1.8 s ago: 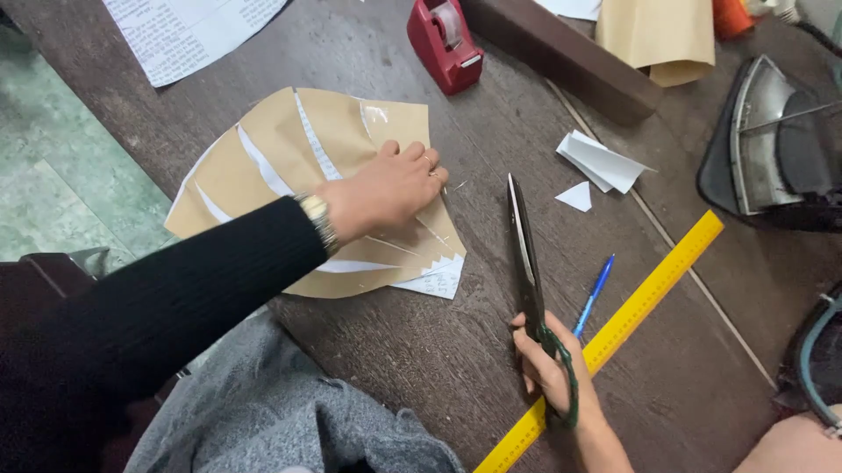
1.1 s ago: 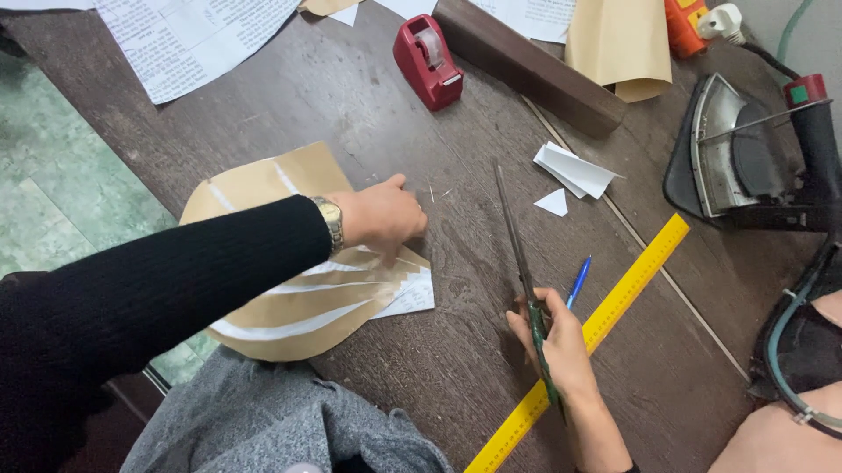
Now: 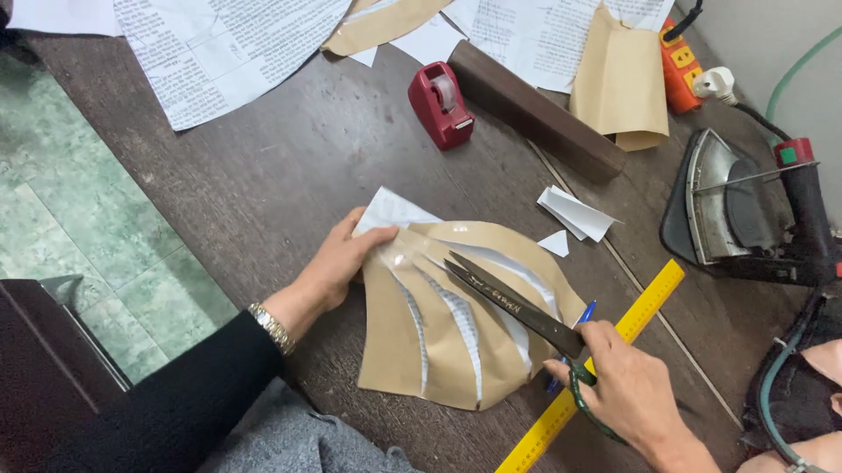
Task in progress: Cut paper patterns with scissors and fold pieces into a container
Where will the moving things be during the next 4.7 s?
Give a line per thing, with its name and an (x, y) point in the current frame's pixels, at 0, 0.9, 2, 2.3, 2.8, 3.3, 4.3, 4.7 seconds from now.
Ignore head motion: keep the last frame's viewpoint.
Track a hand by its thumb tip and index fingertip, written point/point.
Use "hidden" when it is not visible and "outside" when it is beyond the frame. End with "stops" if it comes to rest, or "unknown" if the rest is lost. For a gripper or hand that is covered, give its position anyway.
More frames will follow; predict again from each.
brown and white slashed paper pattern: (460, 305) (450, 326) (448, 326) (448, 325) (452, 326) (450, 329) (449, 324) (448, 322)
left hand: (393, 227)/(388, 217) (412, 230)/(415, 245) (415, 228)/(417, 246) (417, 227)/(418, 248) stops
right hand: (550, 368)/(580, 337) (547, 359)/(573, 323) (556, 359)/(586, 328) (558, 357)/(586, 329) (563, 361)/(594, 334) (553, 356)/(582, 330) (543, 353)/(583, 335) (541, 354)/(579, 332)

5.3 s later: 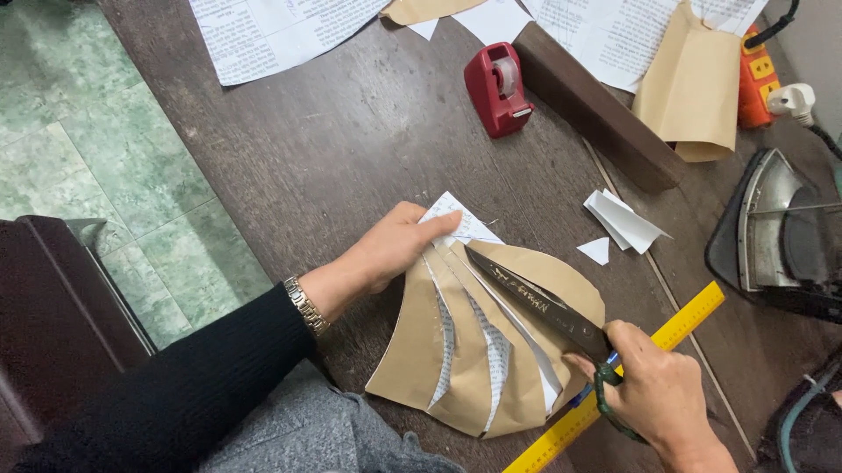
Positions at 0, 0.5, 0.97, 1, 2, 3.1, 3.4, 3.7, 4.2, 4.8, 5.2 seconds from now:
large black scissors with green handles: (570, 327) (569, 322) (587, 337) (590, 342) (574, 347) (580, 343) (577, 341) (578, 340) (575, 337) (586, 343) (589, 348)
brown and white slashed paper pattern: (483, 322) (490, 328) (488, 315) (488, 314) (513, 312) (511, 320) stops
left hand: (460, 218)/(458, 249) (462, 206)/(467, 267) (453, 242)/(457, 240) (451, 241)/(458, 237) (448, 219)/(456, 233) (451, 223)/(465, 240) (453, 223)/(461, 244) (453, 222)/(461, 246) (453, 226)/(455, 253) stops
right hand: (573, 358)/(619, 356) (568, 361)/(609, 347) (589, 385)/(625, 361) (590, 390)/(622, 361) (579, 390)/(618, 371) (579, 378)/(619, 363) (574, 379)/(620, 364) (577, 374)/(617, 358) (577, 371)/(623, 358) (589, 379)/(628, 354) (592, 386)/(629, 359)

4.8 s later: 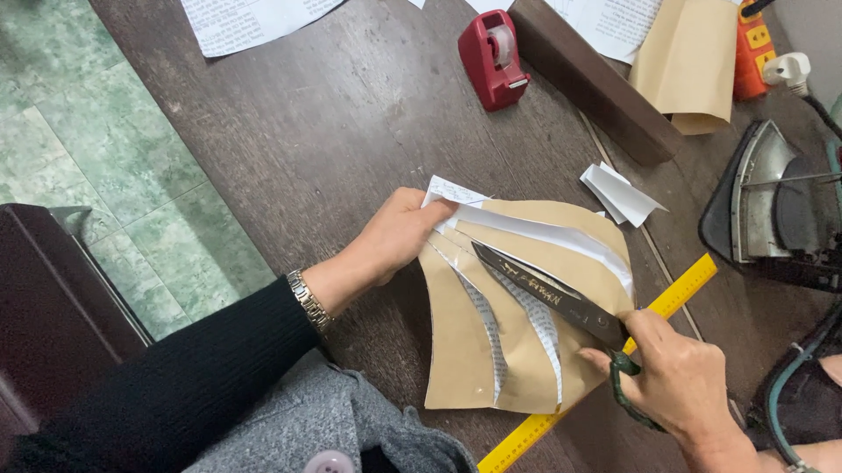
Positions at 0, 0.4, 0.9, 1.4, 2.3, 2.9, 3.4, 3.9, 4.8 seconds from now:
left hand: (457, 202)/(448, 231) (454, 203)/(452, 229) (460, 201)/(452, 235) (459, 203)/(444, 238) (460, 201)/(438, 233) (462, 205)/(447, 239) (463, 206)/(444, 240) (463, 210)/(441, 243) (465, 214)/(444, 248)
right hand: (586, 353)/(624, 327) (589, 360)/(625, 333) (583, 364)/(619, 348) (581, 359)/(617, 343) (584, 368)/(618, 346) (589, 372)/(621, 350) (584, 368)/(620, 351) (580, 359)/(617, 341) (575, 357)/(608, 332)

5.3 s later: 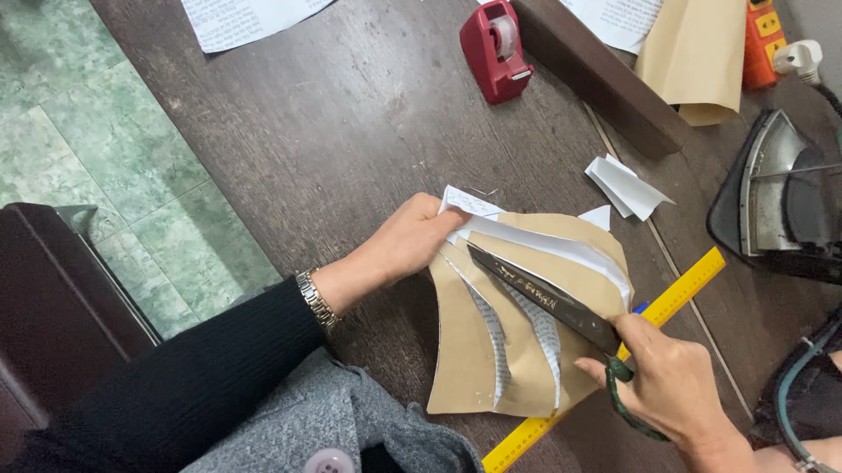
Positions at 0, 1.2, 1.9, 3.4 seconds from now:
large black scissors with green handles: (578, 321) (595, 329) (588, 325) (590, 313)
left hand: (471, 207)/(445, 245) (482, 215)/(459, 255) (484, 209)/(456, 252) (455, 252)/(427, 250)
right hand: (583, 365)/(619, 338) (597, 371)/(632, 341) (594, 366)/(625, 345) (582, 341)/(607, 349)

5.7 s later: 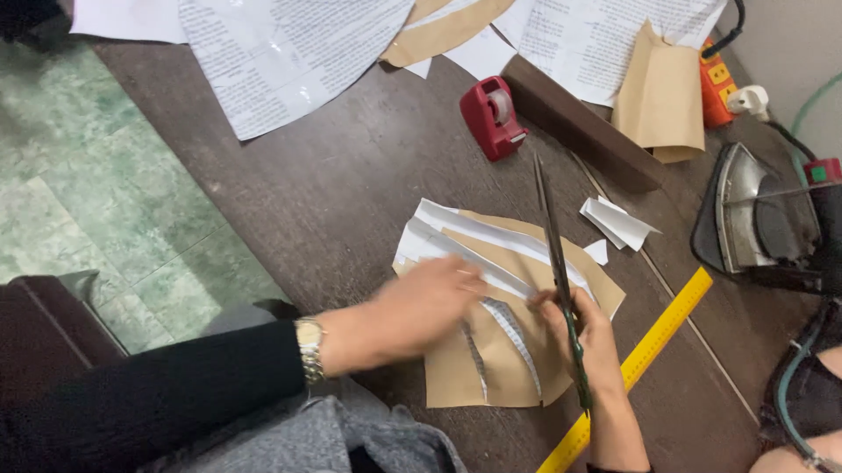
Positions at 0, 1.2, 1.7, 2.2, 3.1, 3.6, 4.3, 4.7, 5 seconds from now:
large black scissors with green handles: (563, 292) (540, 280) (541, 277) (537, 281) (538, 279) (537, 278) (547, 305) (563, 353) (558, 343)
brown and white slashed paper pattern: (503, 305) (512, 283) (511, 285) (506, 289) (509, 289) (501, 283) (513, 265) (521, 263) (523, 261)
left hand: (462, 314)/(512, 310) (447, 243)/(480, 214) (456, 241)/(483, 224) (483, 256)/(510, 234) (473, 256)/(479, 203) (408, 216)/(397, 191) (423, 201)/(424, 199) (438, 234)/(433, 229) (448, 232)/(438, 224)
right hand: (541, 302)/(538, 304) (523, 287)/(522, 291) (527, 290)/(521, 292) (523, 296)/(516, 298) (524, 289)/(509, 293) (522, 288)/(508, 292) (543, 342)/(564, 326) (567, 395)/(600, 380) (562, 383)/(596, 372)

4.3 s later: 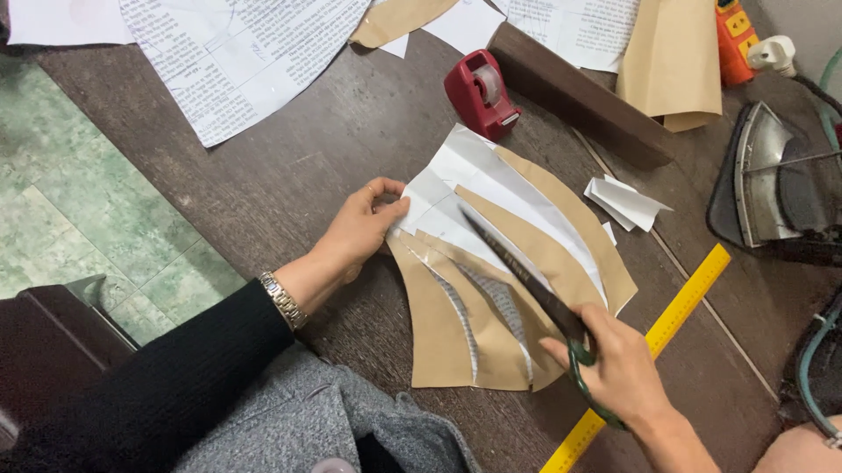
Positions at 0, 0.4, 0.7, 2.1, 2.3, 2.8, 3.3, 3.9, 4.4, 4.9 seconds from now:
large black scissors with green handles: (547, 305) (567, 351) (561, 340) (559, 326) (556, 323) (555, 319) (550, 318) (559, 323) stops
brown and white slashed paper pattern: (509, 265) (517, 263) (519, 261) (521, 249) stops
left hand: (407, 201)/(409, 198) (426, 236)/(421, 230) (436, 234)/(426, 224) (452, 250)/(450, 220) (451, 250)/(451, 218) (452, 250)/(451, 218) (450, 252)/(452, 218) (456, 253)/(452, 219) (461, 254)/(450, 226) (456, 252)/(450, 218)
right hand: (544, 346)/(566, 327) (572, 396)/(607, 379) (567, 383)/(603, 370) (564, 363)/(606, 354) (561, 362)/(602, 350) (561, 354)/(600, 344) (556, 355)/(594, 338) (563, 357)/(604, 347) (567, 366)/(603, 353) (561, 363)/(596, 345)

